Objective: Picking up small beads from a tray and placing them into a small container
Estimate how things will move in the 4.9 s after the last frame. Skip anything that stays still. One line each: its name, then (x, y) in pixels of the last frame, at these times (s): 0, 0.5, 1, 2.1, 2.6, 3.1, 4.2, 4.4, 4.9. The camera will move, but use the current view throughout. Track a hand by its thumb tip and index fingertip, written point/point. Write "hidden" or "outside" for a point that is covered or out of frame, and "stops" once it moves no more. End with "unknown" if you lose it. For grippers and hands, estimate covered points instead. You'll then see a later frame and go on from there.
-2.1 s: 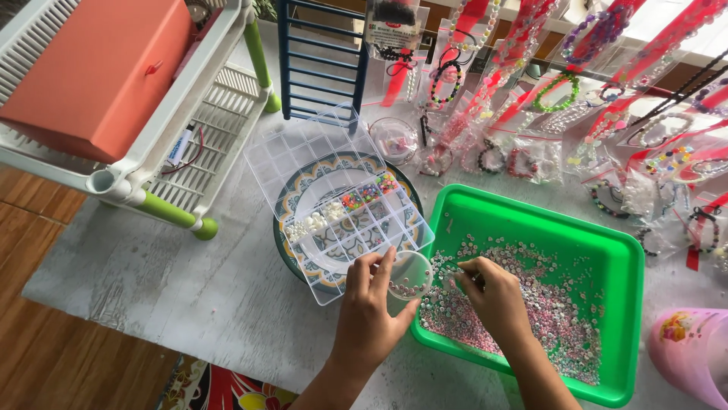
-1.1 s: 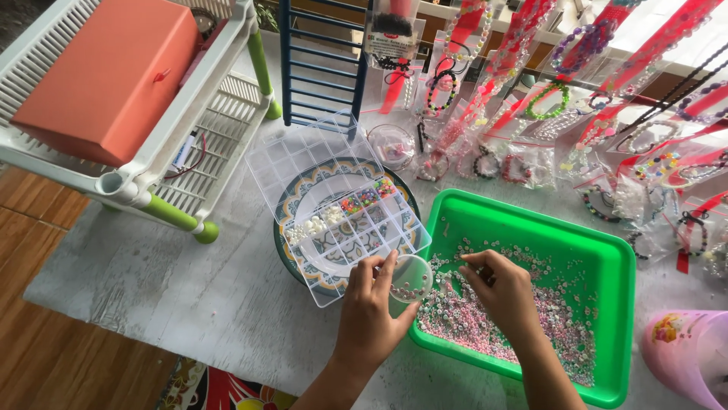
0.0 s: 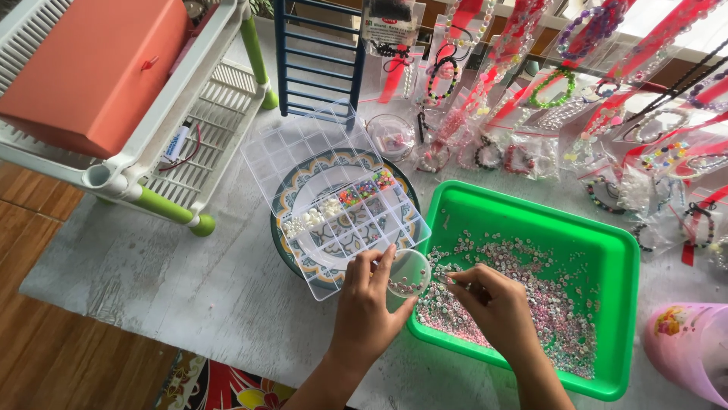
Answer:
small metal tweezers: (452, 279) (446, 288) (442, 287) (446, 279) (440, 283) (441, 283) (456, 249) (455, 273) (447, 269)
right hand: (449, 287)/(454, 288) (442, 297)/(445, 292) (438, 296)/(440, 292) (441, 286)/(441, 284) (436, 288)/(439, 284) (436, 287)/(438, 285) (451, 256)/(452, 249) (454, 281)/(454, 276) (444, 276)/(447, 272)

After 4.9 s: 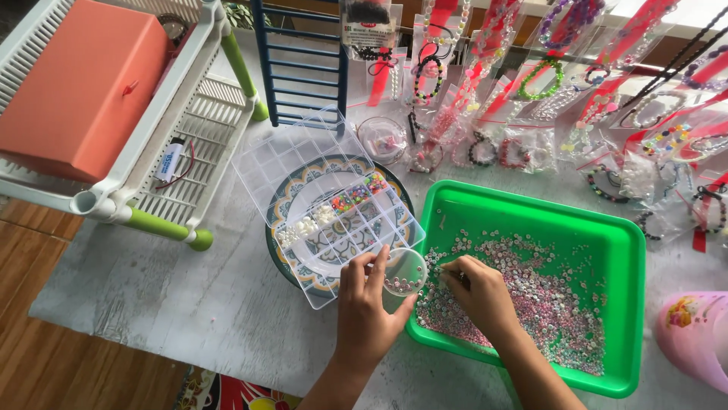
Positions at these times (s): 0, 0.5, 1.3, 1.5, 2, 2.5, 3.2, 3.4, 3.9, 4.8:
small metal tweezers: (445, 270) (451, 267) (439, 277) (458, 249) (440, 260) (450, 254) (448, 254) (447, 256) (457, 254) (458, 258)
right hand: (442, 277)/(445, 273) (446, 276)/(448, 269) (433, 285)/(434, 277) (453, 257)/(455, 251) (440, 268)/(439, 263) (446, 264)/(445, 254) (444, 258)/(445, 255) (444, 263)/(444, 261) (457, 260)/(457, 255) (454, 267)/(453, 260)

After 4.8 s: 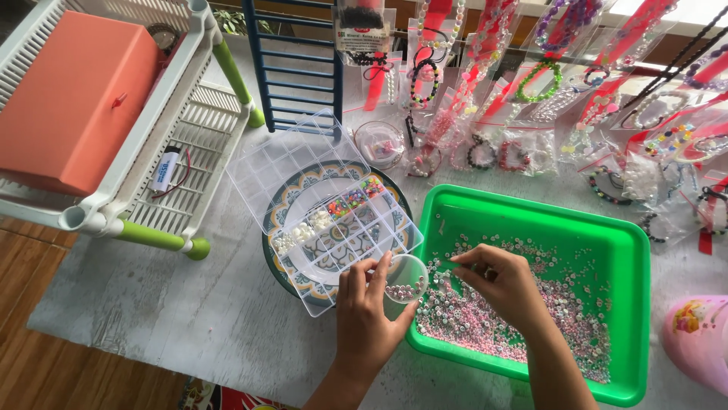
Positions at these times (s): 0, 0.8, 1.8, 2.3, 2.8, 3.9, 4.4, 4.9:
small clear plastic cup: (405, 280) (405, 279) (405, 280) (405, 279) (406, 278) (425, 290) (430, 289) (434, 290)
small metal tweezers: (457, 264) (441, 283) (438, 297) (456, 274) (472, 292) (471, 289) (461, 315) (465, 315)
left hand: (415, 300)/(389, 254) (414, 300)/(389, 256) (415, 299)/(389, 254) (415, 300)/(389, 253) (415, 300)/(390, 254) (432, 313)/(408, 263) (439, 309)/(418, 266) (443, 310)/(420, 268)
right hand: (454, 273)/(452, 266) (438, 290)/(440, 286) (433, 305)/(437, 303) (456, 281)/(461, 283) (470, 302)/(470, 297) (467, 301)/(467, 290) (458, 325)/(459, 318) (464, 321)/(464, 317)

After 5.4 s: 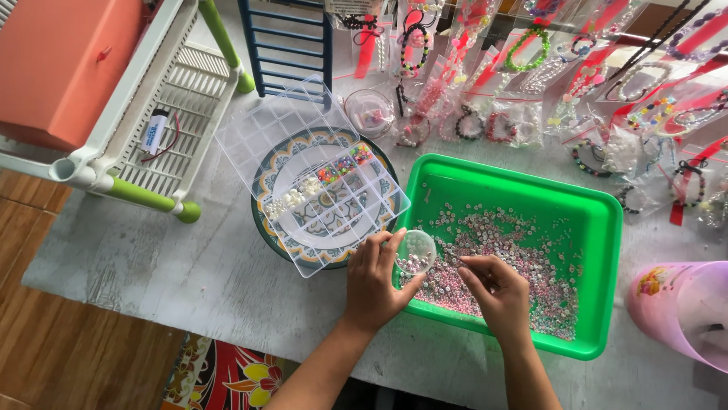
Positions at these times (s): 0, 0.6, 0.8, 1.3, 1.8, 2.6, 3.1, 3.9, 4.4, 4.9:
small clear plastic cup: (415, 253) (415, 253) (416, 253) (416, 254) (415, 251) (420, 253) (425, 256) (445, 261) stops
small metal tweezers: (462, 263) (442, 287) (443, 288) (453, 261) (470, 296) (503, 312) (494, 303) (498, 252) (490, 253) (490, 254)
left hand: (422, 271)/(403, 232) (425, 271)/(404, 233) (424, 271)/(403, 233) (425, 272)/(404, 234) (423, 271)/(400, 230) (424, 273)/(406, 234) (429, 276)/(412, 234) (443, 289)/(444, 236) stops
right hand: (461, 273)/(461, 263) (442, 293)/(439, 287) (442, 293)/(440, 287) (449, 269)/(451, 261) (466, 302)/(468, 298) (511, 321)/(505, 318) (488, 307)/(487, 310) (496, 258)/(495, 246) (488, 260)/(489, 249) (487, 258)/(488, 252)

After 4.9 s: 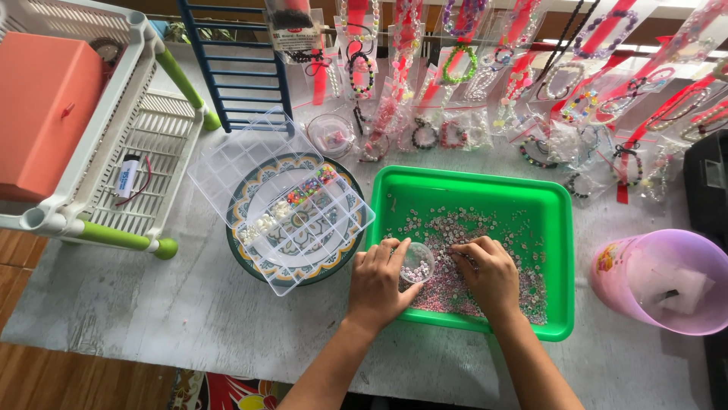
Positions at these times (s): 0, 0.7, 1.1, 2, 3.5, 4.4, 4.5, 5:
small metal tweezers: (456, 252) (445, 237) (438, 239) (432, 225) (431, 227) (448, 214) (448, 214) (435, 243)
right hand: (454, 255)/(454, 249) (443, 243)/(442, 233) (439, 244)/(437, 237) (431, 227)/(431, 225) (428, 232)/(428, 227) (445, 220)/(447, 213) (443, 220)/(445, 214) (436, 249)/(431, 244)

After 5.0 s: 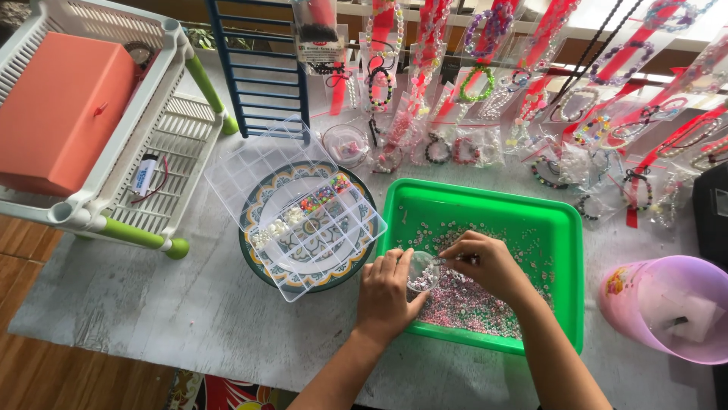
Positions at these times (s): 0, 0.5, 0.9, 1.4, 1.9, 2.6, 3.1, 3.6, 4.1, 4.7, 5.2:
small metal tweezers: (445, 257) (462, 239) (462, 240) (438, 267) (480, 252) (490, 280) (492, 279) (488, 268) (489, 260) (488, 262) (482, 270)
right hand: (445, 263)/(441, 259) (461, 244)/(461, 240) (461, 245)/(461, 240) (440, 271)/(436, 264) (479, 259)/(479, 252) (489, 286)/(488, 282) (488, 284)/(489, 281) (485, 272)/(485, 268) (485, 263)/(487, 258) (485, 266)/(487, 260) (477, 273)/(479, 266)

